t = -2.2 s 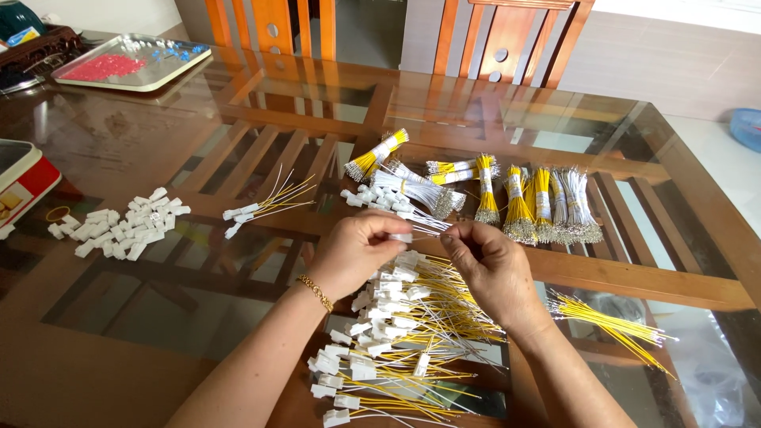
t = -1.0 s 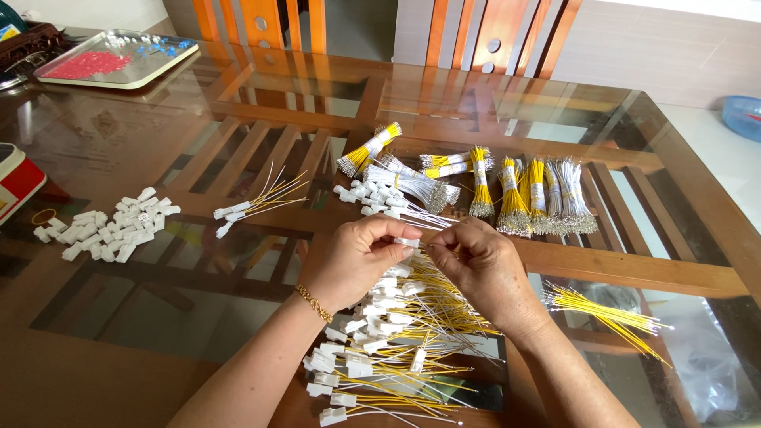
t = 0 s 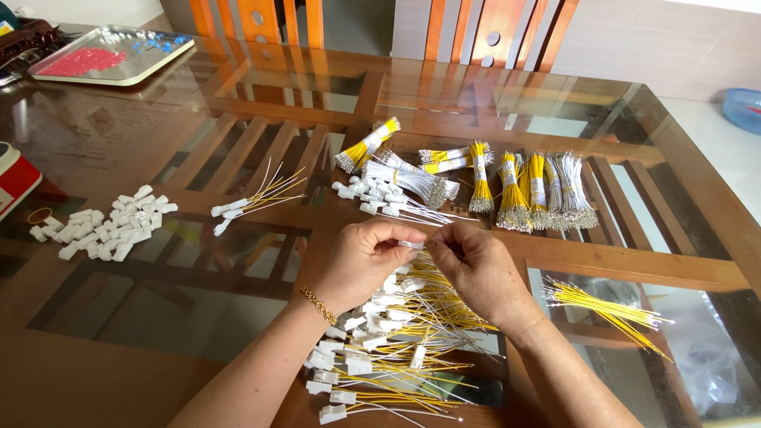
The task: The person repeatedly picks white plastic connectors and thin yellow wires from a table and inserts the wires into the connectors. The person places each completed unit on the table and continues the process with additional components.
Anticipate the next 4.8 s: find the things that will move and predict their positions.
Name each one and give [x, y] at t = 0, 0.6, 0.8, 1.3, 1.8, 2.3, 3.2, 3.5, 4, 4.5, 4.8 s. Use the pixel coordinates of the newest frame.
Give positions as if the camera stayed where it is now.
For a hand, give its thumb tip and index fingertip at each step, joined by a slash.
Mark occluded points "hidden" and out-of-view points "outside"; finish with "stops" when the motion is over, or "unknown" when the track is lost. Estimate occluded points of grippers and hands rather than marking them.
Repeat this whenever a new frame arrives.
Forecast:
thin yellow wire: [428, 245] [452, 264] [455, 255] hidden hidden hidden hidden hidden hidden hidden hidden
thin yellow wire: hidden [551, 351] [551, 351] [541, 320] [502, 220] [492, 228] [434, 233] [436, 224] [451, 223] [451, 223] [445, 226]
white plastic connector with white wire: hidden hidden hidden hidden hidden hidden hidden hidden hidden [380, 216] [404, 221]
left hand: [417, 257]/[423, 239] [412, 268]/[420, 256] [410, 261]/[417, 251] [398, 234]/[406, 226] [462, 274]/[468, 253] [437, 270]/[444, 248] [420, 240]/[424, 232] [402, 209]/[407, 208] [366, 216]/[365, 206] [376, 221]/[373, 216] [403, 235]/[399, 220]
right hand: [435, 253]/[434, 253] [564, 272]/[564, 260] [565, 301]/[563, 279] [546, 322]/[554, 322] [534, 194]/[522, 198] [541, 203]/[529, 208] [429, 238]/[432, 235] [438, 225]/[437, 221] [455, 237]/[452, 233] [454, 236]/[451, 239] [449, 234]/[453, 233]

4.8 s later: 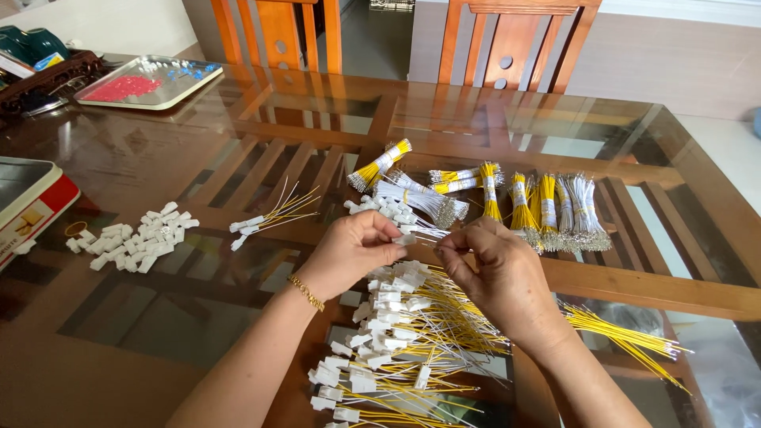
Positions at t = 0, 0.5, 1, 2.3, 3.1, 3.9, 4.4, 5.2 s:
thin yellow wire: [438, 246] [437, 252] [438, 253] [431, 257] [455, 276] hidden hidden hidden
white plastic connector with white wire: [403, 240] [411, 249] [411, 251] [415, 256] [415, 267] hidden hidden hidden
bunch of loose yellow wires: [618, 334] [618, 334] [618, 334] [618, 334] [593, 314] [609, 257] [486, 223] [479, 237]
left hand: [401, 253]/[398, 239] [405, 254]/[410, 239] [405, 253]/[412, 239] [411, 259]/[416, 247] [410, 276]/[414, 265] [395, 256]/[401, 250] [399, 241]/[401, 229] [406, 237]/[409, 232]
right hand: [445, 253]/[448, 252] [442, 259]/[446, 256] [444, 259]/[448, 257] [436, 259]/[440, 255] [580, 326]/[583, 304] [609, 271]/[609, 260] [473, 235]/[477, 231] [453, 245]/[460, 251]

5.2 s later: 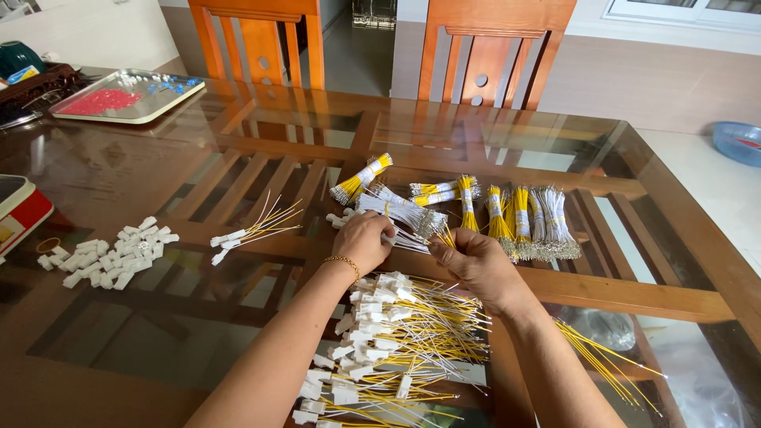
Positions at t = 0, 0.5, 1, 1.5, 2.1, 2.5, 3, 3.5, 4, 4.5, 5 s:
bunch of loose yellow wires: [449, 241] [436, 241] [427, 239] [429, 245] [425, 251] [419, 253] [419, 252] [476, 208] [446, 234] [433, 241] [429, 245]
white plastic connector with white wire: [388, 237] [401, 243] [400, 257] [390, 248] [390, 250] [393, 254] [396, 254] hidden hidden hidden hidden
white plastic connector with white wire: hidden hidden hidden hidden hidden hidden hidden hidden [374, 244] [381, 243] [397, 250]
left hand: [387, 244]/[390, 240] [397, 241]/[402, 235] [398, 247]/[403, 245] [385, 237]/[392, 234] [380, 235]/[388, 237] [384, 240]/[389, 243] [390, 243]/[392, 245] [369, 252]/[376, 248] [371, 246]/[374, 237] [383, 249]/[383, 236] [391, 253]/[394, 244]
right hand: [430, 251]/[437, 256] [423, 248]/[429, 262] [422, 243]/[417, 260] [414, 252]/[419, 259] [411, 263]/[420, 266] [403, 262]/[418, 270] [415, 265]/[418, 266] [472, 211]/[462, 228] [429, 248]/[430, 247] [424, 253]/[428, 255] [421, 261]/[428, 255]

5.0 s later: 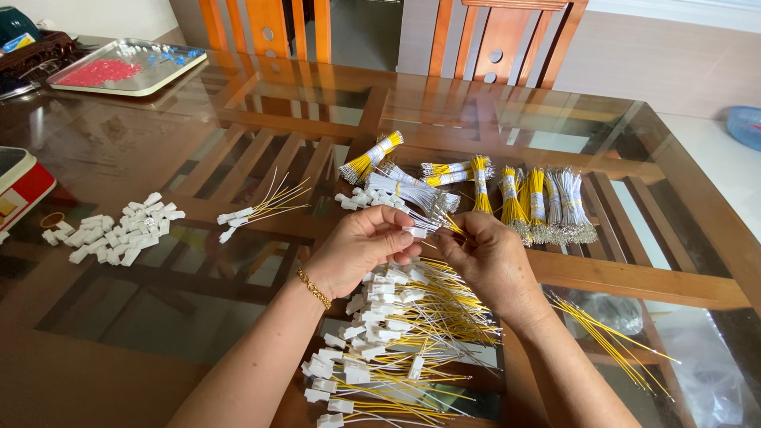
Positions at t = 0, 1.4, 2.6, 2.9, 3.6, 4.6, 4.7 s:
bunch of loose yellow wires: [453, 227] [474, 208] [448, 224] [449, 222] [450, 225] [451, 220] [485, 204]
white plastic connector with white wire: hidden [396, 225] [418, 233] [415, 230] [418, 231] [420, 238] [372, 250]
left hand: [410, 235]/[413, 226] [397, 227]/[402, 220] [413, 234]/[422, 233] [410, 225]/[418, 223] [412, 224]/[420, 222] [417, 233]/[422, 232] [387, 215]/[397, 210]
right hand: [441, 243]/[448, 238] [467, 217]/[463, 224] [434, 237]/[439, 234] [442, 230]/[446, 226] [439, 239]/[443, 237] [447, 234]/[445, 240] [472, 215]/[469, 220]

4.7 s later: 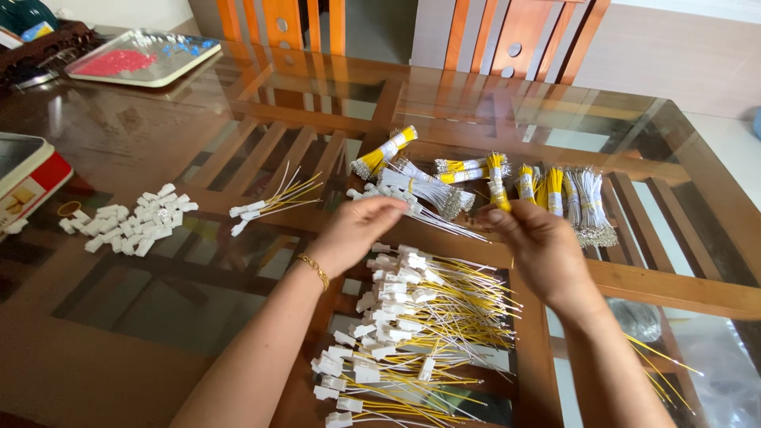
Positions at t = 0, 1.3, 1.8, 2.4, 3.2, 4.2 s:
bunch of loose yellow wires: [501, 202] [472, 221] [458, 229] [469, 225] [463, 230] [455, 226]
white plastic connector with white wire: hidden [412, 204] [431, 227] [424, 225] [429, 233] [433, 232]
left hand: [398, 212]/[408, 207] [412, 211]/[416, 200] [431, 231]/[432, 223] [419, 216]/[426, 211] [423, 221]/[430, 217] [429, 221]/[432, 215]
right hand: [486, 214]/[482, 218] [451, 230]/[453, 233] [444, 244]/[446, 241] [456, 238]/[455, 239] [450, 247]/[455, 247] [449, 240]/[453, 249]

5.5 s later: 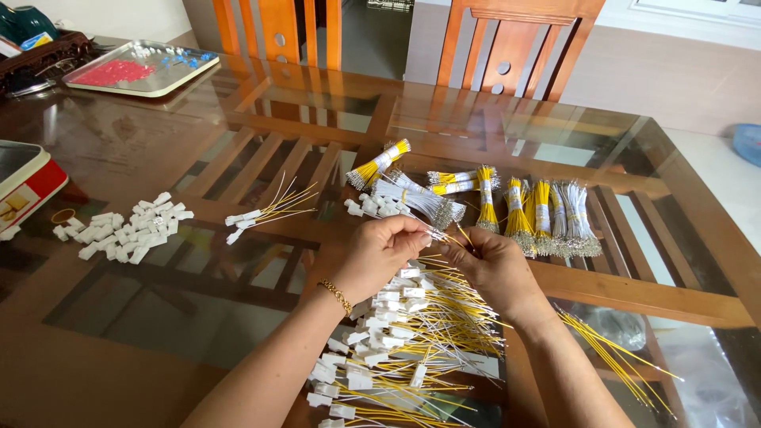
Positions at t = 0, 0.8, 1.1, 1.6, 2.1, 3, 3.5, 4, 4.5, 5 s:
bunch of loose yellow wires: [458, 239] [468, 238] [465, 237] [462, 236] [458, 233] [456, 237] [489, 217] [464, 233] [455, 238] [459, 238]
white plastic connector with white wire: [426, 238] [421, 239] [424, 236] [423, 238] [424, 238] [427, 252] [378, 254] [378, 254] hidden hidden
white plastic connector with white wire: hidden hidden hidden hidden hidden hidden hidden [360, 223] [423, 246] [417, 241]
left hand: [426, 239]/[428, 233] [423, 236]/[427, 220] [421, 233]/[425, 223] [423, 236]/[424, 228] [424, 235]/[424, 228] [429, 252]/[430, 243] [365, 225]/[367, 213] [364, 229]/[365, 224] [421, 245]/[423, 238] [410, 233]/[417, 230]
right hand: [442, 249]/[445, 255] [440, 244]/[441, 253] [442, 246]/[441, 255] [442, 246]/[446, 254] [449, 244]/[450, 251] [454, 251]/[448, 262] [481, 227]/[478, 229] [445, 248]/[449, 247] [437, 258]/[442, 253] [444, 247]/[445, 255]

